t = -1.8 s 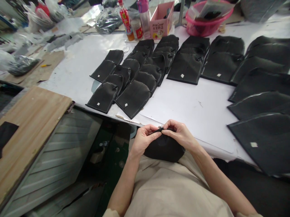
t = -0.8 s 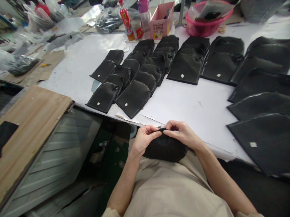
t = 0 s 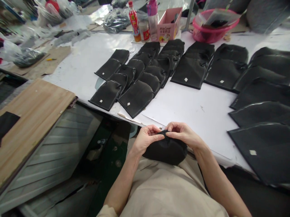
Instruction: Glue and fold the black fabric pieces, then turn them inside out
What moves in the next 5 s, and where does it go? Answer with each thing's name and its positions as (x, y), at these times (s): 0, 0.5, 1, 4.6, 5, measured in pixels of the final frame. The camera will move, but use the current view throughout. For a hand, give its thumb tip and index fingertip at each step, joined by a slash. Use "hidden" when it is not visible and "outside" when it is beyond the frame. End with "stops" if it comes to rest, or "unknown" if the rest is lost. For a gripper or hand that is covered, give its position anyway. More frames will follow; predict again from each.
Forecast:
black fabric piece with lining: (165, 150) (162, 150) (163, 150) hidden (142, 144)
left hand: (165, 137)/(160, 133) (161, 128)/(159, 135) (162, 128)/(158, 134) unknown

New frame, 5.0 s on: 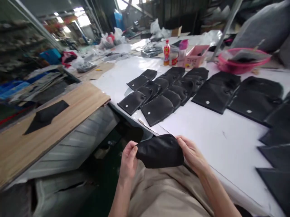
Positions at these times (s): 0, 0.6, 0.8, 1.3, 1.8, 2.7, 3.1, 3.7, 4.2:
black fabric piece with lining: (160, 151) (165, 147) (166, 150) (163, 148) (162, 148) (164, 147) (164, 149) (166, 151) (168, 152)
left hand: (136, 146)/(136, 150) (144, 143)/(142, 147) (145, 143)/(143, 147) (146, 144)/(145, 147) (146, 143)/(145, 146) (149, 141)/(148, 144) (151, 143)/(151, 146) (148, 141)/(148, 144) (147, 143)/(147, 146)
right hand: (177, 138)/(172, 143) (178, 135)/(179, 145) (177, 134)/(178, 143) (174, 141)/(175, 138) (174, 143)/(175, 144) (172, 143)/(173, 142) (173, 142)/(174, 144) (175, 141)/(177, 144) (178, 141)/(179, 145)

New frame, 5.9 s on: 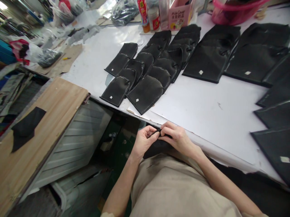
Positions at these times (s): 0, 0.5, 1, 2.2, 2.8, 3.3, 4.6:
left hand: (160, 132)/(157, 135) (159, 133)/(157, 135) (160, 133)/(157, 136) (162, 133)/(160, 136) (164, 136)/(158, 139) (159, 136)/(153, 139) (133, 129)/(134, 136)
right hand: (160, 136)/(163, 138) (161, 133)/(162, 131) (163, 133)/(161, 128) (164, 132)/(165, 133) (163, 134)/(165, 135) (163, 137)/(168, 139) (177, 122)/(178, 129)

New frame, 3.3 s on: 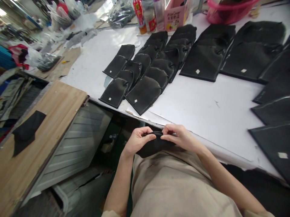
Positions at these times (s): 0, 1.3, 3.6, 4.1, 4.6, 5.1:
black lined fabric piece with white sticker: (273, 150) (273, 150) (273, 150) outside (281, 137) (201, 138)
left hand: (157, 135)/(151, 139) (131, 130)/(133, 137) unknown
right hand: (161, 136)/(167, 139) (174, 121)/(176, 129) (227, 136)/(225, 135) (271, 151)/(265, 150) (288, 145)/(289, 151) (208, 136)/(209, 141)

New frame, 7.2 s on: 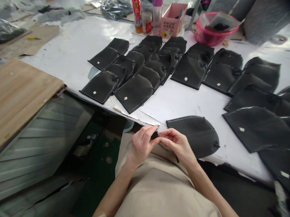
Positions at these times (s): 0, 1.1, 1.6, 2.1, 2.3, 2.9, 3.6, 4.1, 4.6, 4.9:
black lined fabric piece with white sticker: (193, 137) (193, 137) (193, 137) (193, 137) (193, 137) (193, 137) (193, 137) (187, 139) (183, 135) (179, 127)
left hand: (161, 138)/(157, 127) (157, 137)/(157, 129) (158, 138)/(161, 132) (153, 134)/(152, 135) (151, 134)/(153, 132) (146, 129)/(144, 133) (160, 147)/(162, 128) (164, 138)/(163, 138) (172, 143)/(168, 136) (162, 139)/(155, 125)
right hand: (161, 138)/(162, 135) (158, 134)/(157, 137) (161, 127)/(156, 130) (161, 129)/(153, 131) (161, 129)/(153, 131) (162, 129)/(153, 130) (162, 111)/(142, 107) (212, 127)/(218, 124) (206, 127)/(205, 125) (209, 127)/(206, 124)

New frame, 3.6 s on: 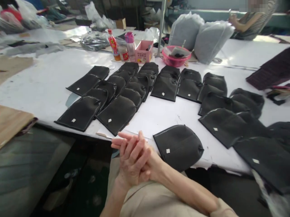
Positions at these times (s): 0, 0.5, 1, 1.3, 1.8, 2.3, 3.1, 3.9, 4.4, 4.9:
black lined fabric piece with white sticker: (178, 148) (175, 148) (170, 145) (164, 139) (175, 142) (158, 146) (151, 154) (145, 154) stops
left hand: (147, 166)/(146, 146) (152, 153)/(152, 153) (161, 156)/(157, 150) (150, 156)/(142, 142) (151, 166)/(148, 139) (135, 158)/(146, 146) (126, 144)/(128, 141) (121, 148)/(123, 145) (120, 147)/(123, 145) (118, 148)/(121, 149)
right hand: (142, 129)/(123, 129) (191, 132)/(196, 128) (185, 133)/(185, 131) (185, 135)/(183, 132) (200, 138)/(202, 134) (175, 133)/(173, 126) (161, 137)/(161, 128) (160, 132)/(162, 134) (159, 132)/(160, 132) (161, 132)/(165, 135)

